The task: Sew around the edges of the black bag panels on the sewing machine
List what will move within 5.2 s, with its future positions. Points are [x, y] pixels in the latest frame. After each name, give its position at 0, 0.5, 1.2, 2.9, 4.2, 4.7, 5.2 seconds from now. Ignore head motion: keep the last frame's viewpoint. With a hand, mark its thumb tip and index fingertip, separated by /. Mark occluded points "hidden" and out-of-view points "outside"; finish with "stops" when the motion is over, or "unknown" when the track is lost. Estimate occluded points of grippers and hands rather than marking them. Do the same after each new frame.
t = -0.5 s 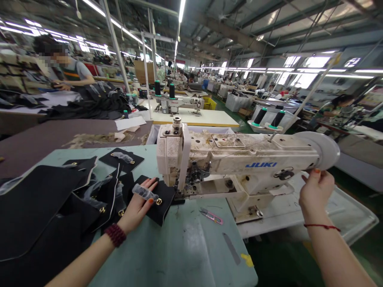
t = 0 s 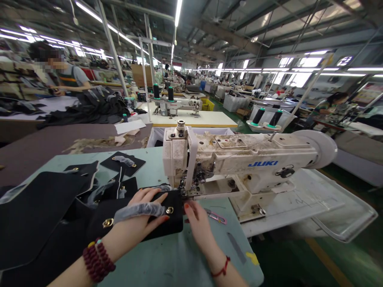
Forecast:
black bag panel with plastic-wrapped handle: [139, 215] [141, 214] [145, 206] [150, 198] hidden [150, 197] [138, 220]
left hand: [164, 213]/[167, 194] [166, 213]/[167, 194] [170, 207]/[171, 188] unknown
right hand: [187, 206]/[183, 207] [179, 206]/[177, 216] [180, 205]/[177, 217] [177, 193]/[173, 203] [320, 124]/[319, 135] [332, 160]/[319, 162] [301, 130]/[309, 137]

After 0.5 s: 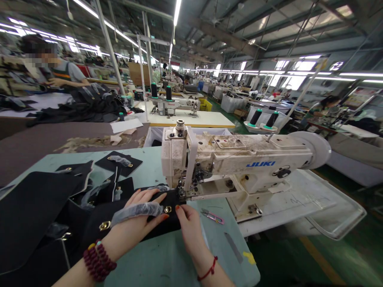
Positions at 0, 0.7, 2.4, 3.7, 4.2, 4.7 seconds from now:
black bag panel with plastic-wrapped handle: [138, 215] [142, 207] [148, 198] hidden [147, 198] [134, 222]
right hand: [177, 206]/[175, 216] [178, 206]/[175, 217] [175, 194]/[171, 203] [315, 125]/[314, 136] [326, 161]/[314, 162] [297, 131]/[305, 138]

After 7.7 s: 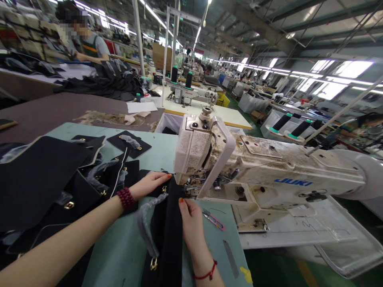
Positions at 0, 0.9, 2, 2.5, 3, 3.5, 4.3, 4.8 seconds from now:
black bag panel with plastic-wrapped handle: [164, 227] [164, 228] [156, 228] [119, 251] [127, 276] [142, 273] [132, 262] [115, 265]
white sewing machine handwheel: [366, 175] [376, 174] hidden hidden hidden outside hidden hidden
left hand: [170, 178]/[172, 181] [175, 191]/[177, 196] [166, 192]/[167, 196] [131, 213]/[134, 207] [147, 232]/[133, 204] [126, 262]/[135, 224] outside [93, 280]/[103, 247]
right hand: [181, 199]/[178, 211] [344, 144]/[352, 153] unknown

